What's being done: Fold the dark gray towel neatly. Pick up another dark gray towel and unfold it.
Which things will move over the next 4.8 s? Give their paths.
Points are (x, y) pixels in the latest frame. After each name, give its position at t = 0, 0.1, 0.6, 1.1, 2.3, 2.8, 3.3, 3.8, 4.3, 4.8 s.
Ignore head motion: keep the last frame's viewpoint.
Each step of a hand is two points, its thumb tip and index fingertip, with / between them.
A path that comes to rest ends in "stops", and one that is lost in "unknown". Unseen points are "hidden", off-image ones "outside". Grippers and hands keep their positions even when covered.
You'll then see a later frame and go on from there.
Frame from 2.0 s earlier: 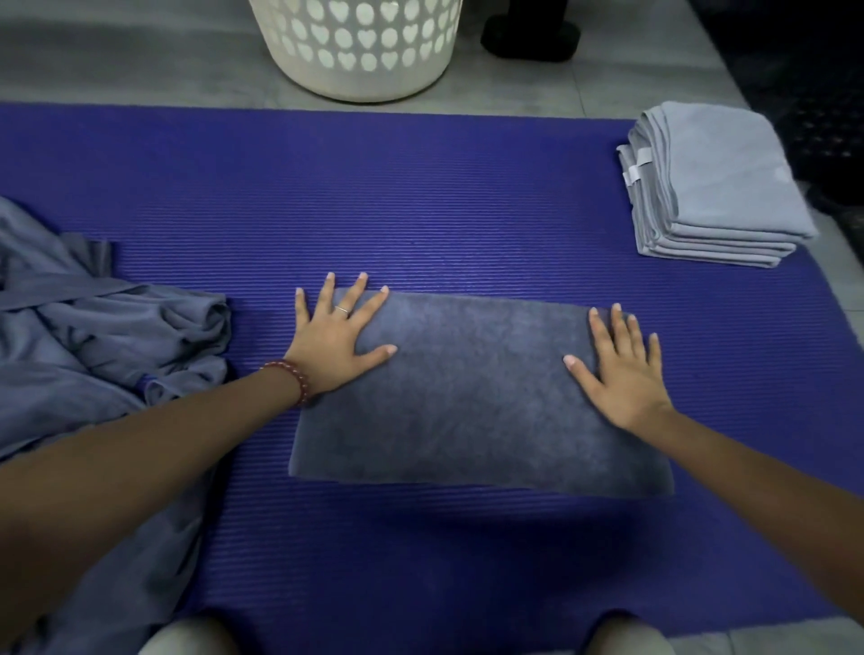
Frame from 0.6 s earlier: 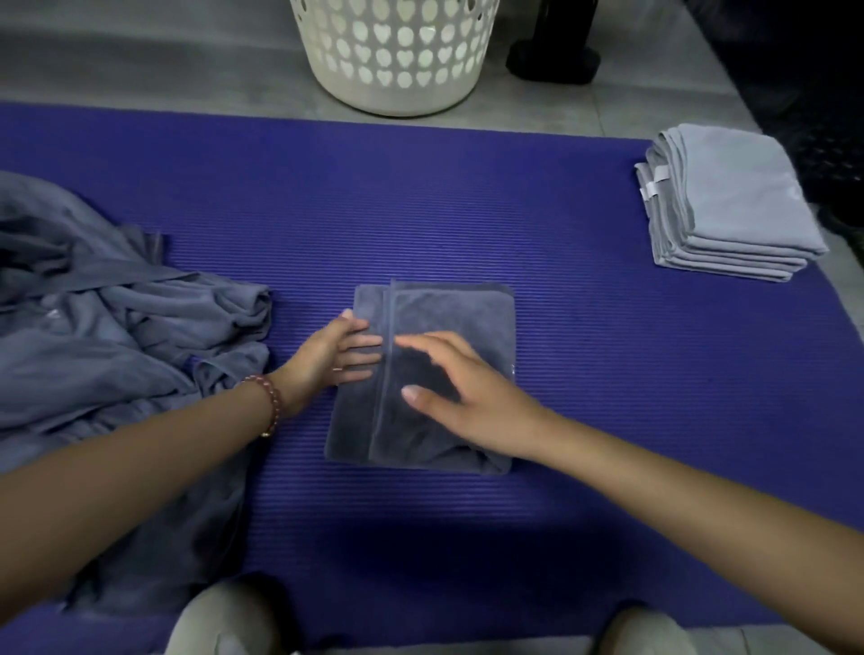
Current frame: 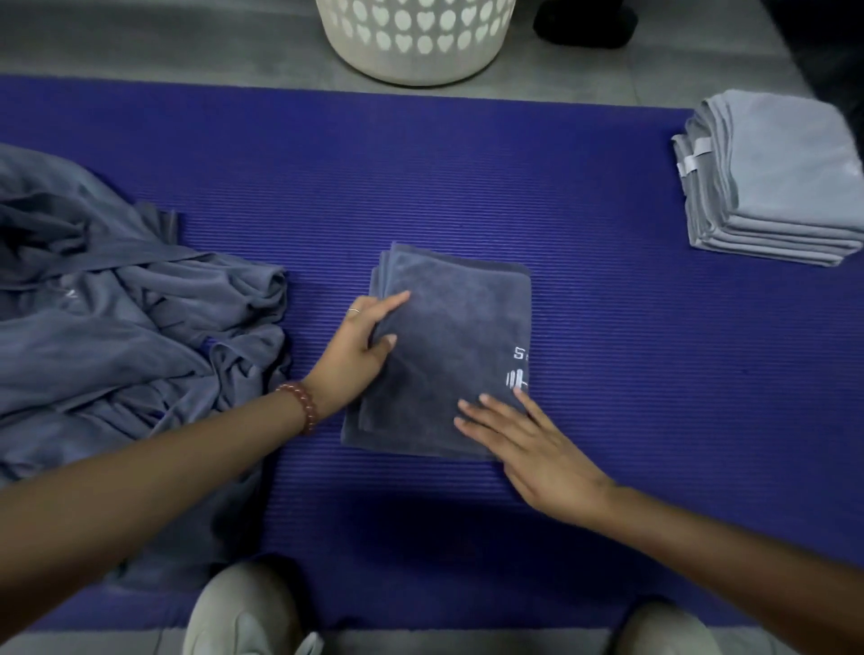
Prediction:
dark gray towel: (443, 354) (442, 360) (440, 361) (441, 364) (434, 363) (630, 320) outside outside (859, 284) (859, 284)
left hand: (393, 336)/(405, 291) (390, 350)/(399, 304) (383, 378)/(395, 343) (410, 376)/(414, 317) (393, 377)/(409, 333) (519, 357)/(550, 291) (858, 391)/(830, 333) (823, 424)/(822, 358) (580, 288)/(595, 276) (194, 354)/(199, 308)
right hand: (506, 454)/(460, 411) (514, 463)/(453, 419) (507, 458)/(447, 422) (474, 382)/(499, 299) (487, 382)/(487, 322) (656, 359)/(659, 287) outside outside (687, 244)/(677, 248) (289, 318)/(283, 323)

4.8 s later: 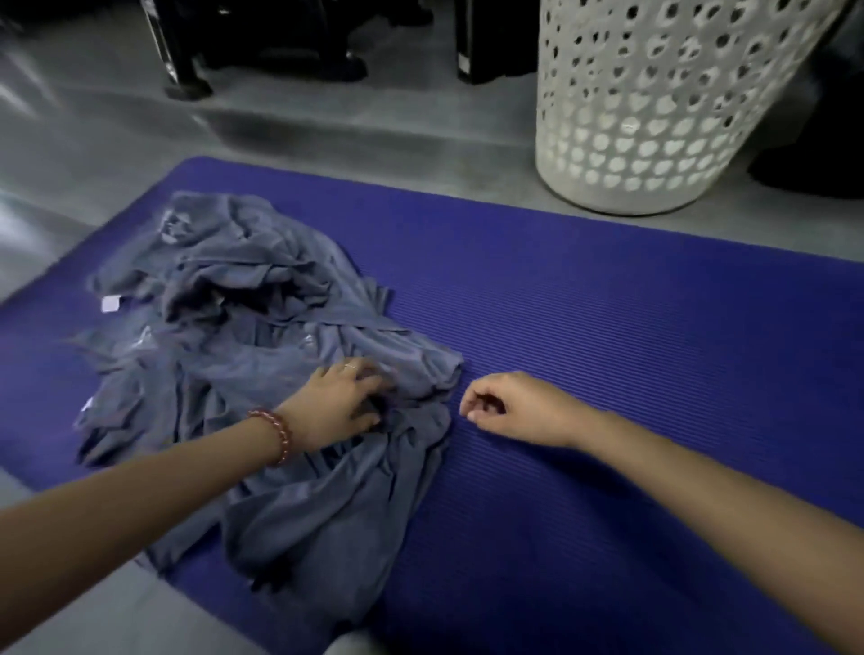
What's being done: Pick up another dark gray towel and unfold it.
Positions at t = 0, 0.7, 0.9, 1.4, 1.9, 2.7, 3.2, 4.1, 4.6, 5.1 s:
dark gray towel: (344, 331) (374, 328) (428, 299) (589, 324) (506, 362) (490, 313) (534, 344) (804, 299) (784, 361) (769, 371)
left hand: (379, 417)/(392, 379) (421, 383)/(411, 317) (454, 349)/(431, 284) (614, 311)/(633, 319) (466, 424)/(471, 388) (463, 383)/(468, 317) (364, 334)/(356, 310) outside (804, 477)/(812, 437) (751, 399)/(748, 394)
right hand: (468, 415)/(461, 416) (470, 322)/(471, 324) (554, 273)/(536, 266) (803, 267)/(751, 263) (582, 453)/(605, 356) (575, 324)/(565, 309) (676, 327)/(684, 349) outside (863, 448)/outside (823, 499)/(840, 429)

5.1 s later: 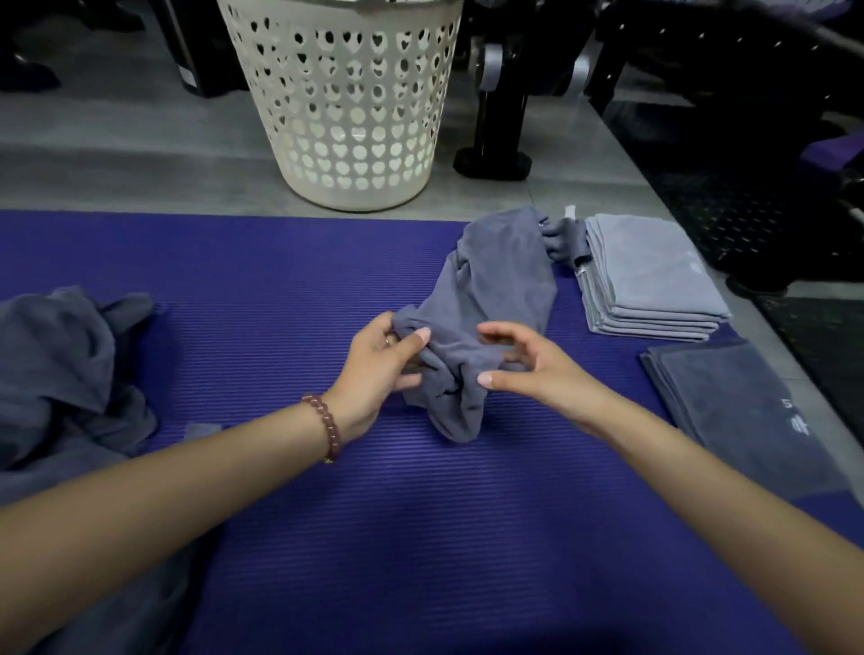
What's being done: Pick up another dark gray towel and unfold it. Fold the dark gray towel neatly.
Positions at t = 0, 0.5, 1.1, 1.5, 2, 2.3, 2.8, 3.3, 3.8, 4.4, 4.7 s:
dark gray towel: (489, 311) (458, 334) (444, 374) (441, 395) (446, 411) (442, 418) (445, 375) (464, 248) (455, 386) (469, 416) (465, 413)
left hand: (426, 327)/(426, 325) (324, 339)/(334, 339) (350, 515)/(346, 479) (294, 481)/(279, 489) (274, 490)/(272, 481) (251, 470)/(262, 472) (257, 428)/(265, 419) (263, 223)/(282, 214) (290, 454)/(304, 431) (302, 497)/(289, 484) (295, 499)/(298, 475)
right hand: (478, 381)/(476, 331) (477, 376)/(456, 342) (478, 494)/(467, 463) (465, 494)/(501, 508) (513, 547)/(523, 529) (526, 521)/(559, 526) (553, 436)/(554, 454) (651, 235)/(653, 208) (594, 472)/(593, 449) (584, 533)/(603, 533) (588, 529)/(600, 515)

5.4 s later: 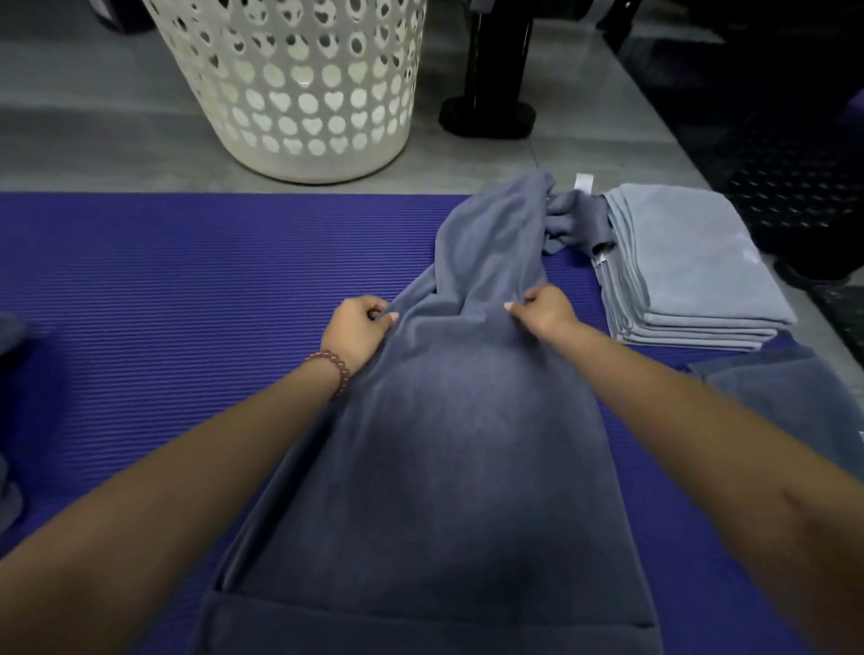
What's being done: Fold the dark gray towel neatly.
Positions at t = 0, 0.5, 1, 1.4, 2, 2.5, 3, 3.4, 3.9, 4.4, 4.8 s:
dark gray towel: (459, 419) (445, 418) (440, 408) (439, 449) (438, 446) (431, 495) (431, 523) (438, 576) (462, 404) (445, 466) (430, 520)
left hand: (393, 314)/(391, 321) (336, 309)/(332, 314) (336, 279)/(338, 273) (381, 306)/(389, 304) (360, 284)/(367, 277) (421, 396)/(426, 367) (455, 412)/(458, 325) (425, 404)/(425, 427) (220, 68)/(258, 32) (253, 416)/(276, 404) (222, 614)/(245, 617)
right hand: (508, 304)/(519, 315) (531, 335)/(531, 336) (504, 255)/(492, 234) (581, 364)/(578, 323) (536, 386)/(516, 374) (429, 434)/(460, 371) (533, 429)/(493, 401) (604, 569)/(551, 497) (791, 120)/(754, 69) (678, 446)/(626, 405) (686, 612)/(669, 598)

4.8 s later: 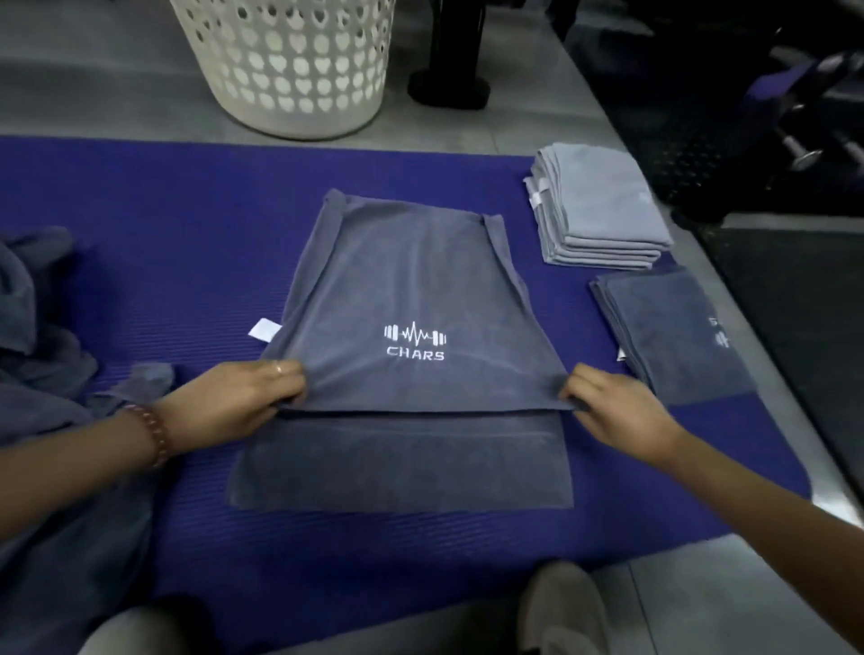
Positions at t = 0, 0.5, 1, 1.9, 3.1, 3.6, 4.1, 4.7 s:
dark gray towel: (412, 351) (410, 356) (411, 359) (411, 363) (407, 381) (409, 346) stops
left hand: (275, 404)/(291, 404) (254, 494)/(277, 492) (280, 489)/(269, 487) (264, 500)/(274, 477) (309, 252)/(315, 229) (323, 238)/(327, 230) (292, 227)/(293, 219) (304, 226)/(294, 243)
right hand: (580, 411)/(568, 399) (587, 504)/(565, 488) (559, 477)/(560, 474) (565, 482)/(539, 484) (412, 283)/(414, 258) (361, 274)/(374, 235) stops

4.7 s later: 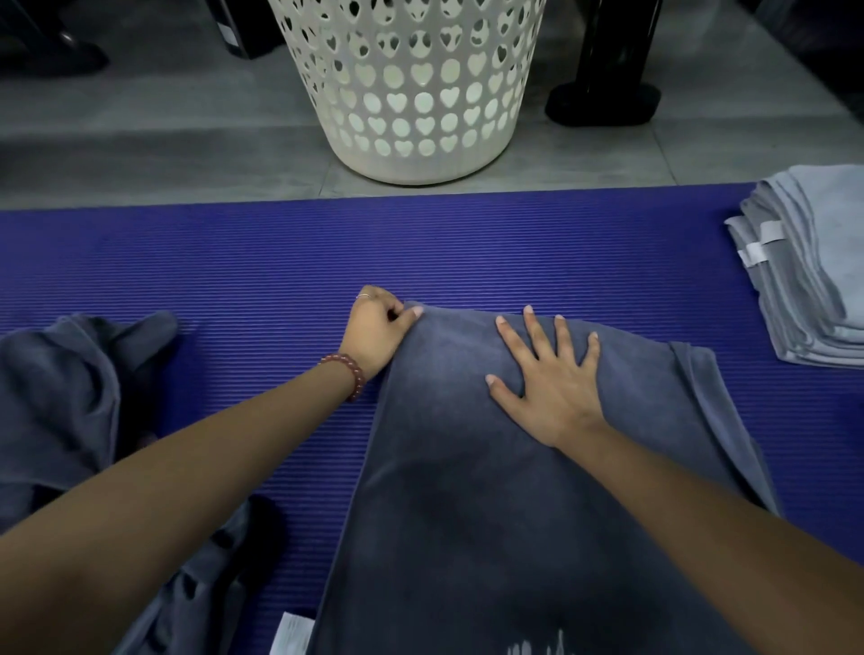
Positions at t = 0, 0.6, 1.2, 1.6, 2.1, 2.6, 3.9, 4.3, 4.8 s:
dark gray towel: (547, 493) (544, 491) (552, 510) (554, 515) (546, 512) (543, 509) (691, 244) hidden (582, 367)
left hand: (415, 303)/(401, 327) (424, 312)/(423, 291) (470, 366)/(444, 300) (467, 359)/(442, 298) (470, 361)/(444, 298) (467, 375)/(460, 317) outside outside (326, 463)/(334, 471)
right hand: (490, 375)/(503, 315) (504, 338)/(513, 294) (713, 350)/(710, 350) (746, 329)/(731, 344) (750, 319)/(749, 340) (618, 389)/(618, 339) outside unknown

